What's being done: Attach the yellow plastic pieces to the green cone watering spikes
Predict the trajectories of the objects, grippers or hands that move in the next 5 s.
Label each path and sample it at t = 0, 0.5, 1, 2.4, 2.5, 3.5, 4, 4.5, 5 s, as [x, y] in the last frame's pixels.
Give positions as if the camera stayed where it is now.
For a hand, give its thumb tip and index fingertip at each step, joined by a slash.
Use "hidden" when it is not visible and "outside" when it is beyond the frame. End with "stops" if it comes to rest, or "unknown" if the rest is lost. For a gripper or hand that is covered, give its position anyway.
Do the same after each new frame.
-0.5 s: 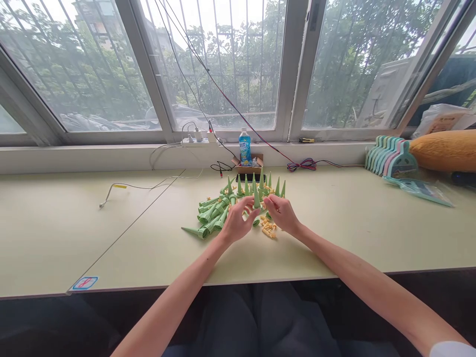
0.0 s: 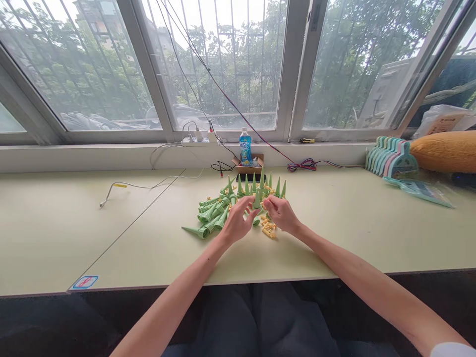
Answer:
left hand: [259, 210]/[260, 203] [254, 201]/[254, 208] [259, 204]/[255, 215] [250, 198]/[244, 219] [252, 200]/[243, 218] [262, 212]/[262, 207] [259, 207]/[259, 197] [257, 203]/[253, 219] [262, 208]/[258, 212]
right hand: [264, 200]/[269, 211] [268, 197]/[268, 206] [266, 200]/[265, 207] [263, 203]/[261, 209] [263, 203]/[261, 208] [265, 199]/[274, 211] [265, 198]/[268, 209] [265, 201]/[262, 205] [265, 200]/[268, 209]

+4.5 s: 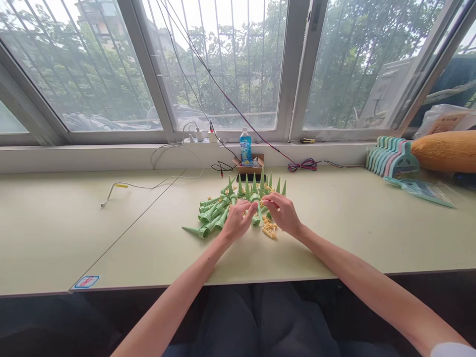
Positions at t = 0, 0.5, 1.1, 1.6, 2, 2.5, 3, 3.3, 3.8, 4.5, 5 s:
left hand: [257, 203]/[253, 219] [262, 208]/[258, 212] [260, 207]/[260, 200] [251, 199]/[242, 216] [254, 202]/[248, 218] [261, 210]/[261, 206] [253, 200]/[253, 204] [255, 201]/[255, 217] [261, 205]/[256, 214] [257, 203]/[256, 201] [249, 198]/[254, 219]
right hand: [265, 201]/[262, 205] [266, 200]/[268, 209] [268, 198]/[268, 209] [264, 203]/[261, 207] [265, 202]/[264, 207] [265, 200]/[272, 211] [267, 197]/[268, 206] [267, 199]/[265, 207] [266, 200]/[266, 207] [270, 197]/[271, 208] [266, 203]/[260, 206]

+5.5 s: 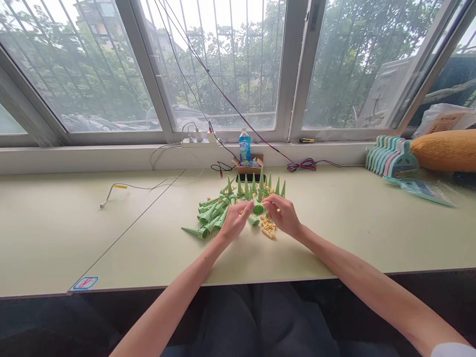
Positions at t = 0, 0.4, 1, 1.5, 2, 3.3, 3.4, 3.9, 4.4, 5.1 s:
left hand: [253, 202]/[249, 219] [262, 211]/[260, 208] [254, 201]/[256, 214] [255, 202]/[256, 219] [263, 211]/[259, 214] [251, 201]/[248, 220] [252, 202]/[244, 220] [259, 207]/[255, 215] [261, 212]/[262, 207] [255, 203]/[254, 200]
right hand: [266, 202]/[264, 209] [267, 200]/[274, 212] [268, 197]/[266, 204] [266, 202]/[261, 203] [267, 199]/[268, 209] [265, 203]/[262, 208] [265, 203]/[262, 208] [265, 201]/[269, 212] [265, 199]/[275, 212] [265, 199]/[268, 209]

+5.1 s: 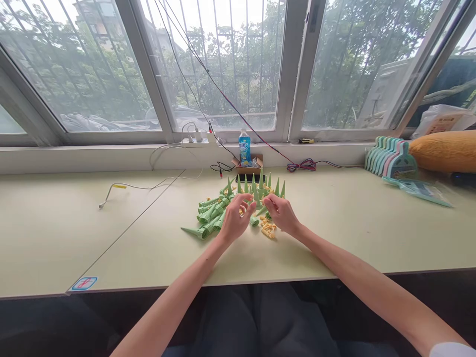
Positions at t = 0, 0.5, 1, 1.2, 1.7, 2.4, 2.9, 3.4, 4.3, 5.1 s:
left hand: [255, 203]/[254, 200] [254, 201]/[254, 219] [258, 204]/[252, 218] [258, 205]/[255, 216] [262, 211]/[257, 207] [257, 205]/[256, 200] [250, 201]/[244, 218] [257, 206]/[250, 220] [260, 212]/[262, 203] [252, 200]/[252, 206]
right hand: [265, 199]/[268, 209] [264, 202]/[262, 207] [265, 202]/[263, 205] [265, 202]/[264, 207] [266, 200]/[272, 212] [268, 198]/[268, 208] [266, 203]/[259, 205] [266, 202]/[263, 208] [265, 199]/[274, 211] [268, 197]/[267, 204]

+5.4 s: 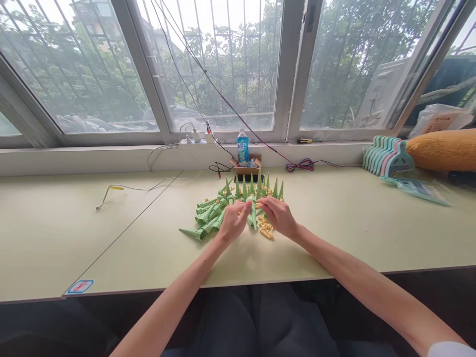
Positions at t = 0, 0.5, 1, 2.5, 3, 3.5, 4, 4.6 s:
green cone watering spike: [254, 211] [254, 212] [256, 208] [253, 201] [255, 203] [256, 201] [256, 209] [255, 204]
left hand: [252, 203]/[252, 219] [254, 204]/[245, 220] [259, 210]/[260, 203] [256, 208]/[253, 215] [260, 212]/[262, 203] [251, 201]/[251, 215] [258, 207]/[252, 219] [259, 210]/[256, 210]
right hand: [263, 206]/[257, 207] [262, 205]/[261, 211] [264, 203]/[268, 214] [262, 204]/[265, 213] [262, 201]/[272, 214] [265, 199]/[263, 206] [263, 202]/[262, 208] [263, 200]/[271, 214]

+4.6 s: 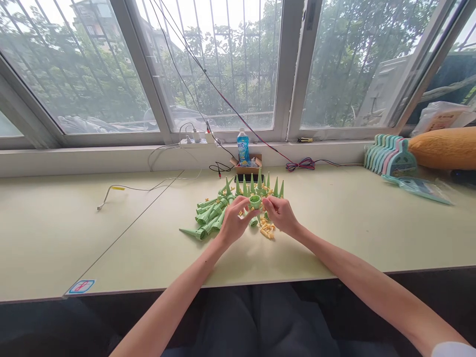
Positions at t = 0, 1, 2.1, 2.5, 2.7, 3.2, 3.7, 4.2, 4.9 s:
left hand: [260, 210]/[257, 210] [253, 204]/[244, 220] [257, 208]/[256, 201] [253, 203]/[252, 219] [256, 206]/[251, 221] [260, 210]/[255, 216] [261, 212]/[254, 215] [256, 207]/[254, 197] [259, 208]/[256, 196]
right hand: [264, 200]/[272, 214] [262, 205]/[261, 209] [262, 200]/[270, 212] [264, 201]/[262, 208] [263, 201]/[262, 208] [263, 201]/[269, 213] [262, 199]/[270, 214] [262, 199]/[264, 212] [259, 203]/[263, 217]

